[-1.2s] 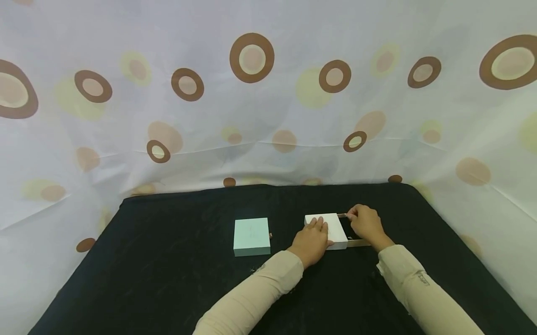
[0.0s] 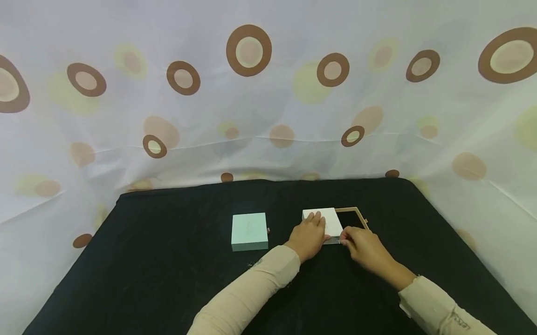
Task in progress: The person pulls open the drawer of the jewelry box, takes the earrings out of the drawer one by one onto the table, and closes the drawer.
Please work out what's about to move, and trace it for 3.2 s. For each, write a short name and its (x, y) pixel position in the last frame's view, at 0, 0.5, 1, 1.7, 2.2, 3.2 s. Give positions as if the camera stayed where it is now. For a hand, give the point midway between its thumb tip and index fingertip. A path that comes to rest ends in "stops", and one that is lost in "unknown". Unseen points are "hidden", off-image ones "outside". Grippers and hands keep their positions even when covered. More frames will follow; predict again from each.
small silver earring: (340, 242) (335, 253) (333, 258) stops
right hand: (344, 238) (341, 248) (338, 253) stops

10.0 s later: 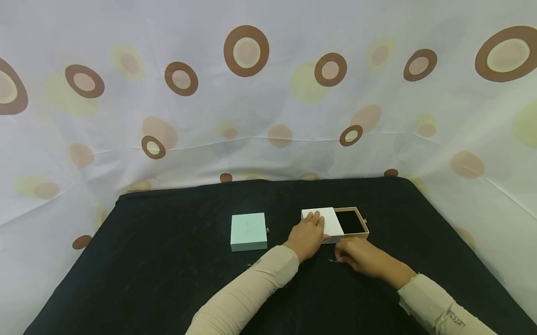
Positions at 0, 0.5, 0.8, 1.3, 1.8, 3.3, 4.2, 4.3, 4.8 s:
right hand: (342, 257) (342, 256) (343, 257) (343, 256) (343, 251) (366, 220) stops

